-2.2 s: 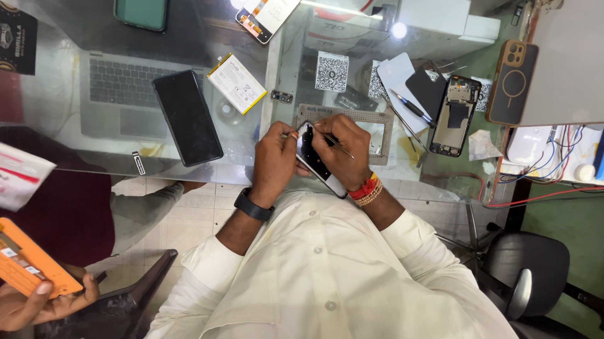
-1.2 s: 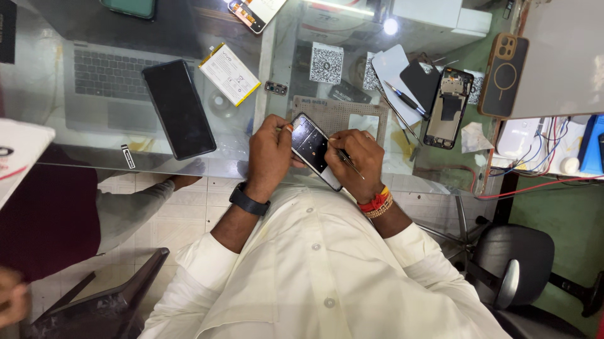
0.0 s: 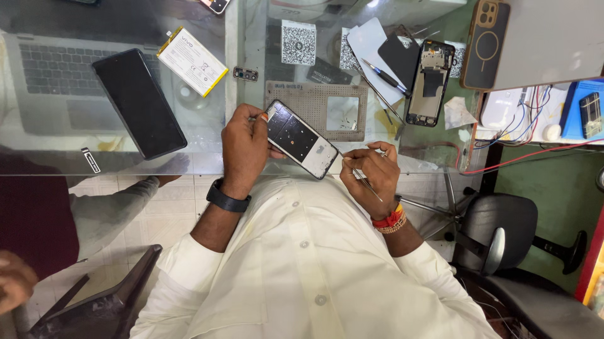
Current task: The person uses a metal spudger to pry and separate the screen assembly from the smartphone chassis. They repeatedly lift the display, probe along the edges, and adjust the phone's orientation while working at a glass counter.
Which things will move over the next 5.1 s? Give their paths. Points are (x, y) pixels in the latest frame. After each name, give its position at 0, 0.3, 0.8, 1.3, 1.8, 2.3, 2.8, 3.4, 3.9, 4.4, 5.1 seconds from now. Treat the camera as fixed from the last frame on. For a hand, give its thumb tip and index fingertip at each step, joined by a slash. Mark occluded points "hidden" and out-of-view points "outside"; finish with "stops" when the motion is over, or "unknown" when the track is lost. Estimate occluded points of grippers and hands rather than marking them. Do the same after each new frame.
thin metal spudger: (363, 180) (352, 174) (353, 170) (362, 177) (362, 178) (350, 163) (335, 148) (339, 150) (315, 118) stops
right hand: (346, 159)/(349, 164) (337, 155)/(340, 158) (334, 154)/(337, 156) (340, 154)/(344, 162) (340, 154)/(343, 162) (328, 147)/(331, 148) (314, 135)/(314, 131) (317, 133)/(317, 132) (291, 109)/(292, 106) (286, 115)/(288, 112) (287, 117)/(288, 114)

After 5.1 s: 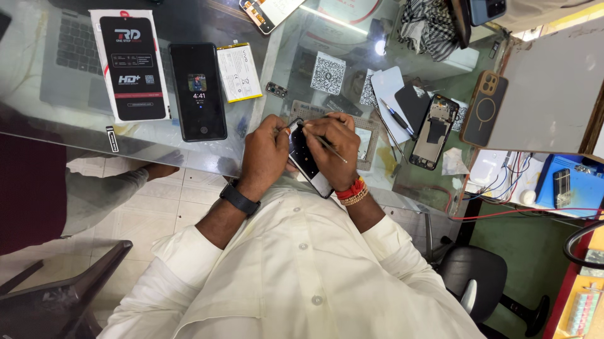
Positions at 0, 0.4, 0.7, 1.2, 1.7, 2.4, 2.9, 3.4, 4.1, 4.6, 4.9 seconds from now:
silver and black smartphone chassis: (310, 157) (309, 157) (309, 158) (312, 158) (315, 155) (311, 155) (282, 143) (285, 138) (302, 142) (300, 136) (297, 137)
thin metal spudger: (327, 144) (323, 147) (328, 154) (358, 195) (397, 171) (371, 128) (367, 118) (334, 169) (342, 165) (372, 166) (380, 180)
left hand: (288, 130)/(288, 131) (287, 132)/(288, 132) (287, 131)/(287, 130) (286, 131)/(286, 132) (290, 131)/(289, 132) (281, 141)/(281, 138) (237, 140)/(240, 135) (261, 153)/(256, 131) (280, 157)/(282, 145) (277, 155)/(278, 143) (275, 156)/(275, 145)
right hand: (305, 136)/(306, 134) (305, 132)/(308, 132) (313, 137)/(316, 138) (343, 178)/(346, 180) (372, 158)/(366, 163) (337, 113)/(348, 123) (357, 123)/(360, 114) (330, 163)/(334, 161) (325, 154)/(326, 147) (354, 146)/(354, 138) (352, 195)/(369, 181)

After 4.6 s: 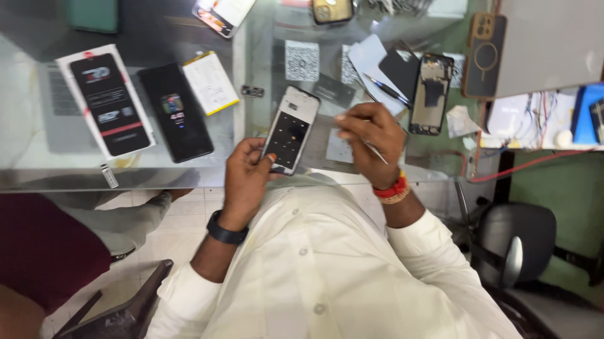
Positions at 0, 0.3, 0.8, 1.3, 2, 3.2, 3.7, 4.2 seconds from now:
silver and black smartphone chassis: (291, 131) (288, 133) (283, 121) (287, 126) (289, 124) (290, 142) stops
thin metal spudger: (368, 146) (382, 157) (371, 128) (313, 141) (299, 149) (311, 130) (306, 162) (316, 108)
gray perforated fixture plate: (321, 145) (321, 145) (316, 119) (308, 119) stops
left hand: (272, 155)/(271, 142) (271, 157)/(269, 145) (271, 148)/(265, 130) (269, 155)/(271, 134) (271, 157)/(275, 132) (274, 174)/(275, 142) (274, 171)/(275, 139) (276, 170)/(277, 140)
right hand: (346, 129)/(342, 121) (356, 180)/(371, 162) (346, 147)/(359, 129) (308, 143)/(299, 130) (285, 154)/(282, 146) (294, 141)/(292, 138) (288, 148)/(287, 145) (297, 121)/(295, 118)

